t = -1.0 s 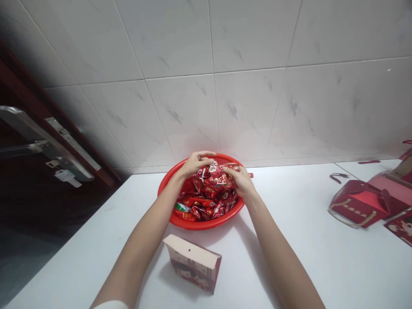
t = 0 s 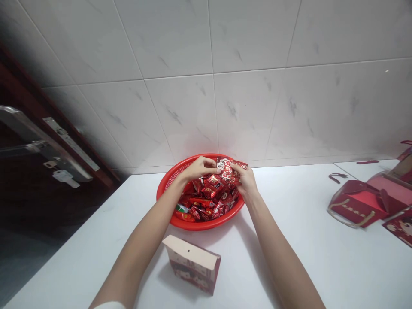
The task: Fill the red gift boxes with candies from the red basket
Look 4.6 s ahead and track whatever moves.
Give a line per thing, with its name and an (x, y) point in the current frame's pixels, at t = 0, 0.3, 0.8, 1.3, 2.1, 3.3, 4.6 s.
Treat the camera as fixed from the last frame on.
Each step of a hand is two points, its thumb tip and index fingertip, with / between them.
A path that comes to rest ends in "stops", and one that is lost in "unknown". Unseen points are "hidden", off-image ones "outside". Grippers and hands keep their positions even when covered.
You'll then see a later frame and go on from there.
cream and red gift box with cartoon couple: (192, 265) (192, 265) (192, 265) (192, 265) (192, 265) (195, 265) (222, 250)
handful of red wrapped candies: (230, 170) (231, 169) (231, 169) (231, 170) (232, 169) (228, 166) (231, 178)
left hand: (222, 172)/(216, 174) (219, 172)/(215, 174) (219, 166)/(217, 167) (219, 166)/(217, 167) (218, 159)/(218, 164) (168, 256)/(176, 265) (214, 247)/(214, 232)
right hand: (228, 163)/(233, 162) (230, 163)/(235, 163) (229, 163)/(234, 162) (230, 163)/(232, 162) (230, 162)/(233, 161) (215, 170)/(222, 153) (213, 196)/(218, 164)

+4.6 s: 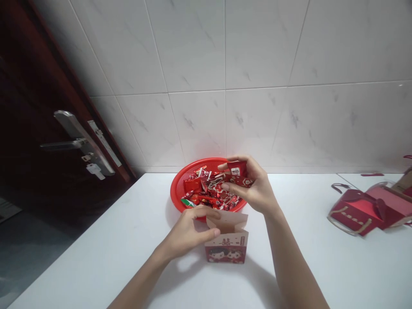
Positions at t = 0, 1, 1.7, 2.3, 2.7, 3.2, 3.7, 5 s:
handful of red wrapped candies: (238, 174) (230, 214) (225, 239) (225, 239) hidden hidden hidden hidden
left hand: (221, 231)/(221, 221) (220, 248)/(223, 209) (221, 248)/(227, 214) (221, 247)/(228, 216) (214, 237)/(220, 236) (194, 186)/(206, 177) (211, 174)/(206, 181) (218, 204)/(224, 194)
right hand: (223, 186)/(228, 162) (223, 218)/(229, 220) (219, 218)/(208, 230) (228, 212)/(216, 206) (254, 268)/(237, 202) (238, 275)/(227, 225) (236, 266)/(228, 229) (236, 264)/(229, 231)

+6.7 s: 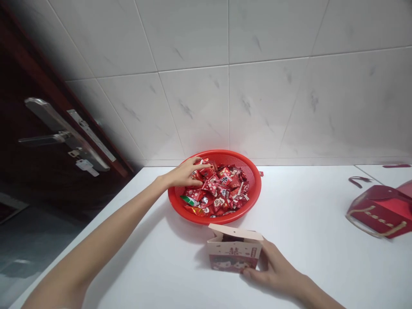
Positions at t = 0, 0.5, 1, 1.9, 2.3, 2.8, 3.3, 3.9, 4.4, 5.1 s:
cream and red gift box with cartoon couple: (234, 250) (234, 249) (234, 249) (231, 250) (231, 250) (231, 250) (231, 251) (231, 255) (231, 281) (235, 270)
left hand: (200, 182)/(209, 168) (195, 205)/(201, 195) (211, 179)/(214, 182) (208, 195)/(208, 191) (210, 175)/(211, 179) (215, 195)/(218, 199) (195, 179)/(199, 176) (201, 207)/(209, 189) (215, 263)/(220, 257) (212, 249)/(220, 251)
right hand: (243, 272)/(236, 237) (244, 273)/(235, 238) (243, 272)/(236, 238) (245, 275)/(236, 243) (244, 274)/(237, 246) (244, 275)/(237, 245) (243, 276)/(236, 242) (247, 273)/(242, 241) (246, 284)/(241, 256) (264, 264)/(251, 263)

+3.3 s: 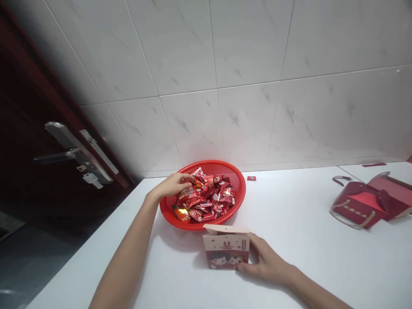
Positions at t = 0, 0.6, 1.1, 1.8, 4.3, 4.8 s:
cream and red gift box with cartoon couple: (227, 248) (226, 251) (225, 269) (227, 259) hidden hidden
left hand: (193, 185)/(196, 183) (198, 206)/(204, 191) (209, 250)/(214, 248) (208, 243)/(214, 244) unknown
right hand: (237, 269)/(230, 239) (241, 266)/(236, 238) (239, 275)/(234, 248) (252, 252)/(240, 250) (306, 254)/(300, 250) (299, 258)/(293, 256)

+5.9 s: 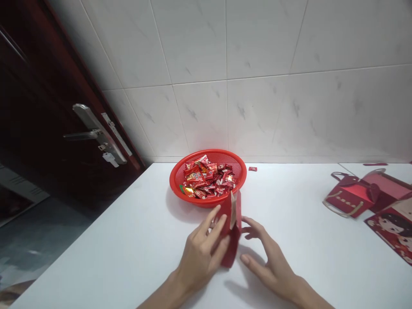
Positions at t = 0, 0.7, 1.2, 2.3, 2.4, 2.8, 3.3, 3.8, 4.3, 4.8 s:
plain red gift box with oval label: (230, 228) (228, 235) (219, 225) stops
cream and gold candy packets: hidden hidden hidden hidden hidden (212, 157) (231, 156) (235, 157) stops
left hand: (222, 237)/(228, 214) (215, 217)/(220, 211) (206, 216)/(209, 197) (214, 174)/(216, 172) (209, 177)/(214, 177) (211, 160)/(212, 162) (206, 159)/(214, 161) (210, 179)/(214, 168) (206, 156)/(208, 152) (201, 166)/(203, 166)
right hand: (244, 254)/(244, 219) (242, 208)/(235, 219) (234, 190)/(231, 207) (227, 160)/(229, 158) (228, 160)/(229, 158) (227, 153)/(228, 157) (231, 154)/(234, 156) (235, 152)/(236, 154) stops

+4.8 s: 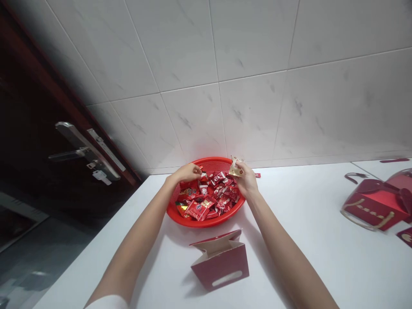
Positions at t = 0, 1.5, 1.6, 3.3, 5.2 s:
cream and gold candy packets: (236, 168) (232, 169) (231, 169) (231, 170) (226, 171)
left hand: (199, 178)/(201, 177) (195, 204)/(199, 194) (196, 204)/(201, 196) unknown
right hand: (236, 162)/(236, 163) (228, 165)/(231, 165) (228, 166)/(230, 165) (227, 166)/(229, 166) (223, 168)/(224, 168)

